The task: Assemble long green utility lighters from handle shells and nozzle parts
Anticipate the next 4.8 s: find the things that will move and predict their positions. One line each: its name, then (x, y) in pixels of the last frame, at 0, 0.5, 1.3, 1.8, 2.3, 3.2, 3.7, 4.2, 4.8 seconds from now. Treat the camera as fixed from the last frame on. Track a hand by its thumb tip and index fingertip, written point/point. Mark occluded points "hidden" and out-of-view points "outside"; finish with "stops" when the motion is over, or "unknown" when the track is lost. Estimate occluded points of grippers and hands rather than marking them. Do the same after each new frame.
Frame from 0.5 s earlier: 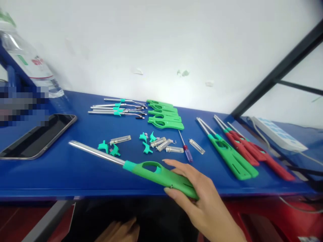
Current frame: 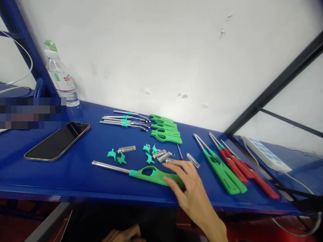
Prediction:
small screwdriver with red and clear handle: (181, 155) (182, 160) (213, 158) (207, 164) (206, 163) (202, 165) (198, 166) (200, 175) (199, 176)
right hand: (167, 178)/(163, 167) (184, 161)/(188, 166) (207, 153)/(202, 152) (207, 154)/(199, 165) (201, 159)/(198, 166) (197, 161)/(194, 168) (191, 164)/(190, 170) (198, 160)/(184, 158) (195, 160)/(190, 161)

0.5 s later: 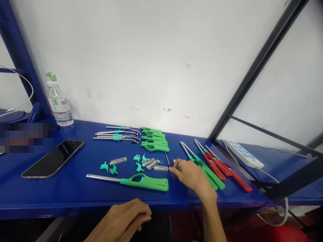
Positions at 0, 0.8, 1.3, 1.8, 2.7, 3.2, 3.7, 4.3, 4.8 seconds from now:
small screwdriver with red and clear handle: (170, 167) (188, 160) (182, 166) (181, 165) (179, 167) (176, 169) (177, 175) stops
left hand: (145, 213)/(151, 220) (164, 175)/(168, 169) (163, 177)/(169, 170) (163, 179)/(169, 171) (165, 179)/(169, 174) (164, 178)/(169, 175) (167, 176)/(170, 180) stops
right hand: (172, 168)/(175, 171) (182, 156)/(180, 156) (179, 156)/(176, 166) (175, 160)/(176, 167) (174, 163)/(173, 169) (169, 166)/(171, 172) (173, 162)/(164, 162) (171, 162)/(169, 164) (172, 159)/(173, 162)

